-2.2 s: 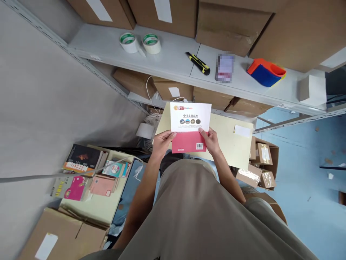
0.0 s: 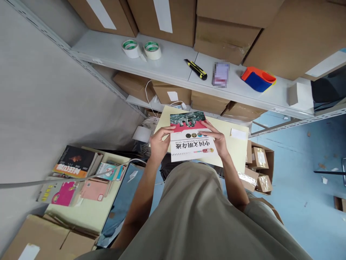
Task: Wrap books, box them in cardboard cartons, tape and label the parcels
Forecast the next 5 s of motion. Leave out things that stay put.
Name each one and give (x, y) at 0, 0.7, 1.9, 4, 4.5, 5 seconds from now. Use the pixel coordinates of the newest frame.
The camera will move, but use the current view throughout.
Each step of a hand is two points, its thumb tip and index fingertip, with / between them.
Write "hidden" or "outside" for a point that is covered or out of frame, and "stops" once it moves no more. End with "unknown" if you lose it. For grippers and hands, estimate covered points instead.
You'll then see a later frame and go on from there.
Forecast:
left hand: (176, 133)/(172, 134) (173, 136)/(171, 138) (179, 143)/(174, 136) (172, 142)/(171, 142) (177, 140)/(175, 141) (165, 139)/(164, 140)
right hand: (199, 140)/(200, 135) (202, 136)/(202, 137) (190, 138)/(189, 137) (166, 139)/(168, 136) (172, 138)/(173, 138) (163, 133)/(165, 134)

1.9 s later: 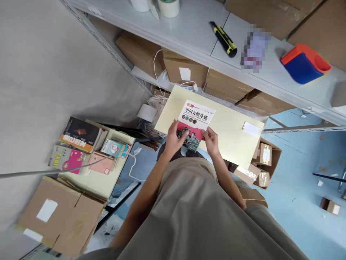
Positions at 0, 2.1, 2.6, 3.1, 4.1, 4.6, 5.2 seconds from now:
pink and white book: (194, 125) hidden hidden hidden (181, 107) stops
translucent white wrapping sheet: hidden (166, 120) (170, 122) (162, 117) (136, 109) (95, 68) (211, 96)
left hand: (188, 132)/(182, 122) (176, 125)/(175, 125) (181, 124)/(179, 124) (169, 121)/(168, 122) (143, 113)/(142, 113) (80, 72)/(77, 73) (214, 117)/(220, 119)
right hand: (201, 129)/(199, 127) (170, 121)/(173, 118) (176, 122)/(177, 121) (167, 115)/(169, 116) (145, 104)/(147, 107) (101, 50)/(105, 59) (245, 85)/(235, 90)

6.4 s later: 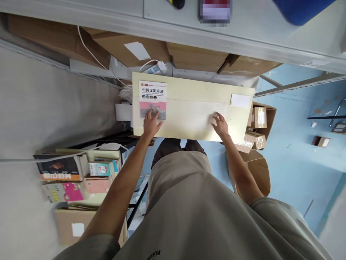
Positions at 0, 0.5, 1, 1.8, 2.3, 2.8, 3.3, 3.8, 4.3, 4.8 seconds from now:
pink and white book: (153, 100) (153, 100) (154, 102) (180, 90) (205, 114) (201, 115) (199, 115) stops
translucent white wrapping sheet: (183, 117) (182, 117) (184, 116) (194, 115) (184, 117) (183, 116) (180, 116) (176, 114) stops
left hand: (168, 119)/(161, 113) (154, 118)/(158, 111) (151, 96)/(144, 91) (164, 90)/(158, 87) (198, 113)/(194, 109) (192, 114)/(191, 109) (191, 113)/(190, 110) (202, 118)/(188, 109) (208, 122)/(205, 118) (203, 128)/(205, 118)
right hand: (213, 123)/(212, 117) (161, 118)/(161, 120) (162, 118)/(162, 121) (175, 120)/(179, 109) (211, 121)/(211, 124) (222, 119)/(222, 120) (211, 121)/(209, 123) (205, 121)/(202, 119) (207, 107)/(209, 112) (203, 118)/(198, 110)

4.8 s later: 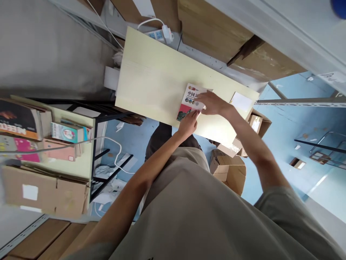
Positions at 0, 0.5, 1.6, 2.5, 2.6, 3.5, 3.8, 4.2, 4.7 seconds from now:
pink and white book: (194, 104) (179, 101) (169, 99) stops
translucent white wrapping sheet: (168, 94) (160, 93) (161, 96) (166, 98) stops
yellow and black utility knife: outside outside outside outside outside (164, 94) (160, 84) (160, 83) (158, 92)
left hand: (194, 120)/(200, 111) (169, 112)/(169, 114) (152, 97)/(157, 90) outside outside (151, 92)/(157, 81) (147, 87)/(156, 77) (152, 87)/(158, 75) (154, 87)/(158, 74)
right hand: (197, 109)/(194, 99) (180, 87)/(183, 83) (158, 78)/(156, 75) outside outside (160, 98)/(166, 92) (158, 89)/(163, 80) (158, 90)/(163, 78) (156, 98)/(161, 87)

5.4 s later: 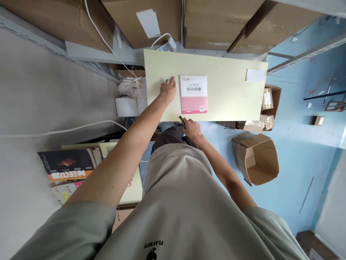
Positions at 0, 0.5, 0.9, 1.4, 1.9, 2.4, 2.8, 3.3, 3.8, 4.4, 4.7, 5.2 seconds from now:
pink and white book: (194, 95) (194, 95) (194, 95) (194, 95) (195, 96) (207, 93) (265, 56) (273, 59) (256, 44) (251, 58) (249, 58) (217, 76)
translucent white wrapping sheet: (192, 95) (192, 95) (192, 95) (192, 95) (195, 96) (206, 92) (263, 54) (273, 56) (257, 41) (254, 56) (251, 56) (217, 74)
yellow and black utility knife: (183, 122) (199, 41) outside outside stops
left hand: (183, 91)/(176, 80) (185, 76)/(187, 45) outside (178, 96)/(178, 91) (188, 103)/(186, 97) (199, 91)/(191, 91) (247, 61)/(231, 67) (265, 57)/(243, 64) (244, 71)/(242, 72) (241, 54)/(224, 58) (238, 57)/(220, 50) (209, 79)/(204, 74)
right hand: (186, 127)/(183, 119) (197, 57)/(204, 26) outside (207, 46)/(205, 43) (203, 93)/(206, 92) (211, 86)/(212, 89) (287, 53)/(267, 55) (291, 57)/(270, 56) (259, 54)/(240, 68) (284, 49)/(256, 66) (278, 49)/(253, 66) (226, 74)/(223, 71)

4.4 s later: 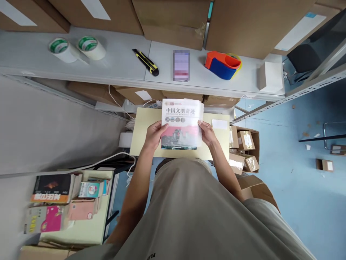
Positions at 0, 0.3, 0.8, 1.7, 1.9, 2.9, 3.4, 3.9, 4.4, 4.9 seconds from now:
pink and white book: (181, 124) (181, 123) (173, 129) (148, 124) stops
translucent white wrapping sheet: (182, 123) (183, 122) (173, 128) (148, 123) stops
flattened cardboard carton with white labels: (46, 254) (46, 254) (46, 254) (46, 254) (46, 254) (46, 254) (46, 254) outside outside outside
left hand: (169, 124)/(169, 122) (173, 123)/(168, 117) (165, 132)/(166, 127) (140, 131)/(144, 126) (136, 133)/(138, 129) (126, 178)/(124, 170) (89, 236)/(85, 237) unknown
right hand: (198, 121)/(193, 126) (195, 120)/(192, 126) (179, 128)/(184, 124) (159, 127)/(159, 123) (159, 128)/(161, 126) (128, 154)/(135, 152) (76, 225)/(90, 213) outside/(84, 259) (95, 250)/(94, 246) outside

